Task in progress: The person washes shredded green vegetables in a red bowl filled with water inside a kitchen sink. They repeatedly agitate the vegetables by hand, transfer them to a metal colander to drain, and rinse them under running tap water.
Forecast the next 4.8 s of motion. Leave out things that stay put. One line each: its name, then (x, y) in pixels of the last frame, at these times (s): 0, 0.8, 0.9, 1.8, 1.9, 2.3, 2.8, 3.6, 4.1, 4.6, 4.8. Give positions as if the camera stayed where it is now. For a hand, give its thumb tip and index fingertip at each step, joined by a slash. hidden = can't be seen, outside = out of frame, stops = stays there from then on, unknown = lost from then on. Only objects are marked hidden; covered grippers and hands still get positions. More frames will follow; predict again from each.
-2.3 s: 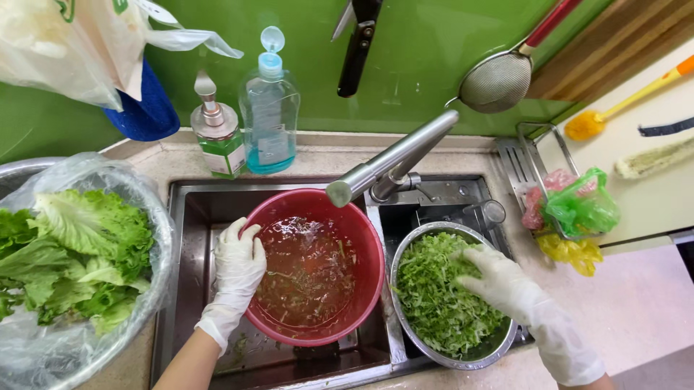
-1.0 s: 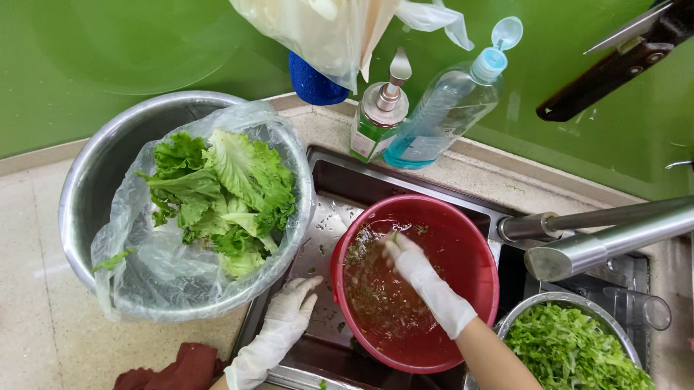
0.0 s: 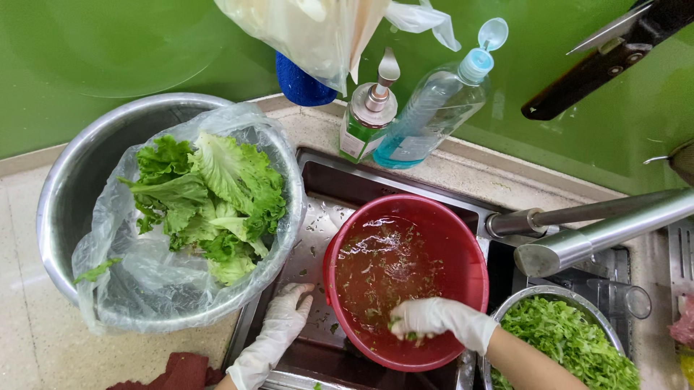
red plastic bucket: (407, 282) (407, 282) (407, 282) (407, 282) (407, 282) (407, 282) (407, 282) (407, 282) (407, 282) (406, 285) (367, 278)
left hand: (309, 299)/(310, 287) (311, 299)/(311, 288) (311, 300)/(311, 289) (311, 301)/(310, 291) (310, 301)/(310, 291) (313, 301)/(312, 292) (312, 302)/(311, 292) (303, 294)/(301, 282) outside/(403, 353) (396, 361)/(392, 358) (416, 342)/(399, 333)
right hand: (394, 324)/(397, 328) (382, 281)/(385, 284) (383, 309)/(391, 319) (341, 278)/(340, 268) (352, 305)/(346, 297) (422, 325)/(416, 321) (409, 307)/(407, 308) outside/(625, 385) outside outside/(442, 373) (412, 361)/(416, 345)

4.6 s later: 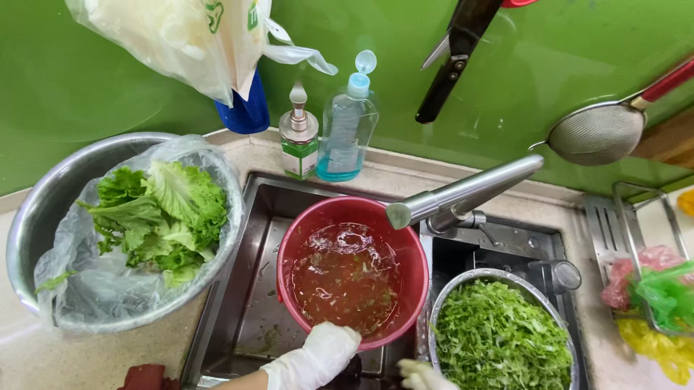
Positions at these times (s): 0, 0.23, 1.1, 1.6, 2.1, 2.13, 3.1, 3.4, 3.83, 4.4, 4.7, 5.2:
red plastic bucket: (352, 272) (323, 274) (336, 291) (331, 295) (325, 275) (326, 272) (324, 252) (347, 266) (339, 251) (360, 255) stops
left hand: (350, 341)/(347, 340) (359, 317)/(344, 312) (305, 269)/(305, 274) (283, 270)/(286, 280) (247, 266)/(258, 277) (245, 265)/(258, 276) (342, 326)/(332, 324) (346, 343)/(344, 328) (296, 259)/(270, 218) (375, 229)/(375, 222) (390, 205)/(394, 219) (384, 208)/(379, 195)
right hand: (410, 369)/(404, 353) (380, 350)/(384, 335) (395, 344)/(397, 326) (400, 336)/(401, 316) (410, 278)/(400, 257) (412, 272)/(402, 252) (440, 237)/(430, 235) (360, 199)/(338, 211) (351, 208)/(340, 202) (387, 223)/(373, 216) (387, 259)/(388, 243) (348, 269)/(349, 272)

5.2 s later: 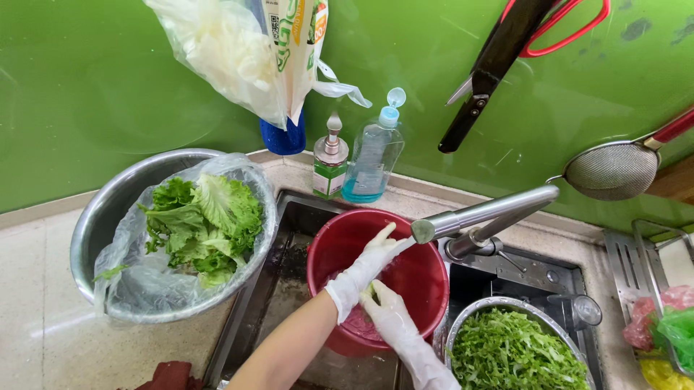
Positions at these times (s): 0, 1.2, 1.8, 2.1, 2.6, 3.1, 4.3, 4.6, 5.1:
red plastic bucket: (377, 281) (364, 292) (362, 301) (367, 303) (370, 295) (377, 295) (372, 309) stops
metal colander: (518, 355) (518, 355) outside (513, 389) (514, 344) (428, 277) (399, 272) (389, 259) (385, 251)
shredded green vegetables: (516, 352) (516, 352) outside (510, 384) (505, 335) (396, 287) (361, 326) stops
left hand: (402, 235)/(397, 223) (316, 297)/(295, 259) (313, 310)/(311, 269) (314, 308)/(312, 267) (322, 296)/(321, 257) (329, 289)/(325, 250) (336, 286)/(308, 240) (328, 259)/(326, 246) (323, 268)/(321, 259)
right hand: (364, 293)/(364, 296) (412, 299)/(394, 295) outside outside outside (448, 343)/(452, 341) (473, 307)/(485, 264) (458, 244)/(467, 225) (375, 278)/(386, 242)

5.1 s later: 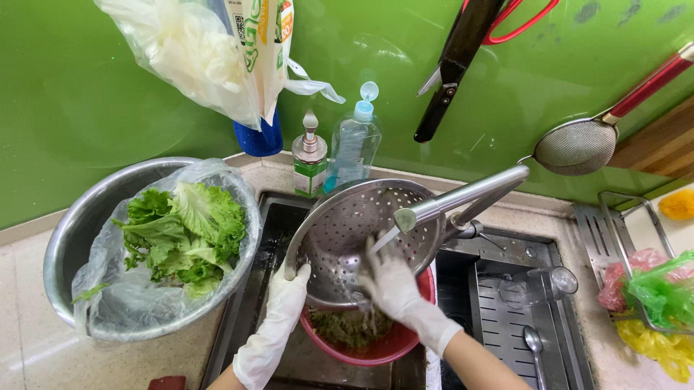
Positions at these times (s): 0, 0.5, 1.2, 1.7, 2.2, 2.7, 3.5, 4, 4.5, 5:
metal colander: (367, 245) (393, 259) (393, 279) (446, 298) (514, 307) (568, 385) (494, 366) stops
left hand: (308, 268)/(306, 260) (324, 272)/(322, 256) (401, 255)/(424, 247) (444, 306)/(480, 290) (352, 299)/(366, 267) (331, 306)/(335, 272) (375, 242)/(380, 250) (344, 277)/(341, 257) (332, 297)/(331, 275) (334, 307)/(335, 289)
right hand: (359, 273)/(367, 236) (343, 241)/(340, 235) (421, 345)/(429, 335) (431, 338)/(456, 317) (493, 385)/(489, 384) outside outside/(406, 365) (367, 230)/(357, 226) (448, 285)/(444, 276) (435, 337)/(431, 335)

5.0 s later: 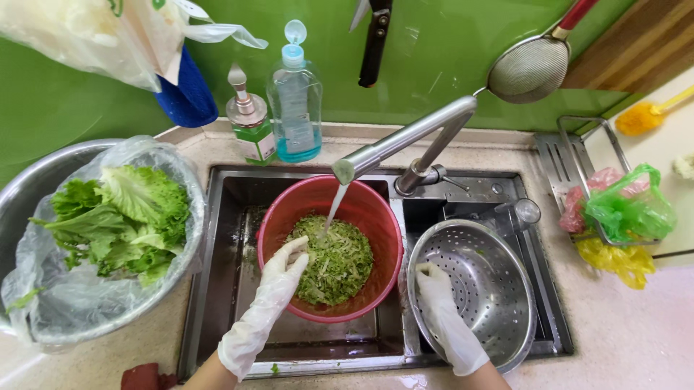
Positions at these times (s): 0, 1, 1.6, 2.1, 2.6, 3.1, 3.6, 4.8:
left hand: (306, 259)/(305, 242) (375, 284)/(373, 277) (335, 221)/(339, 213) (352, 200)/(346, 195) (365, 224)/(364, 217) (355, 254)/(355, 247) (393, 321)/(395, 315) (271, 270)/(245, 241)
right hand: (412, 272)/(408, 271) (374, 222)/(339, 213) (338, 267)/(339, 266) (310, 298)/(314, 288) (345, 293)/(347, 296) (360, 266)/(352, 260) (392, 187)/(362, 180) (308, 225)/(320, 216)

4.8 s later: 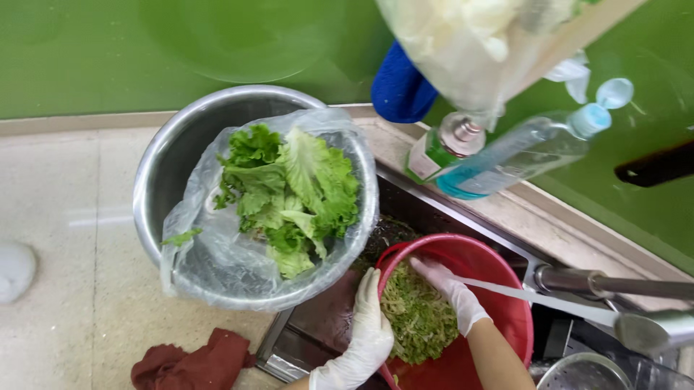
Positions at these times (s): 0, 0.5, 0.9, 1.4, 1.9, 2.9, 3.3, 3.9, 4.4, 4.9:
shredded green vegetables: (418, 311) (416, 311) (417, 314) (413, 317) (443, 318) (412, 314) (412, 315) (415, 320) (411, 318) (414, 314)
right hand: (409, 265)/(419, 258) (393, 333)/(385, 313) (421, 291)/(432, 271) (391, 284)/(410, 277) (444, 337)/(439, 304) (380, 292)/(408, 271) (400, 297)/(408, 272) (397, 286)/(398, 268) (402, 298)/(409, 279) (417, 289)/(419, 265)

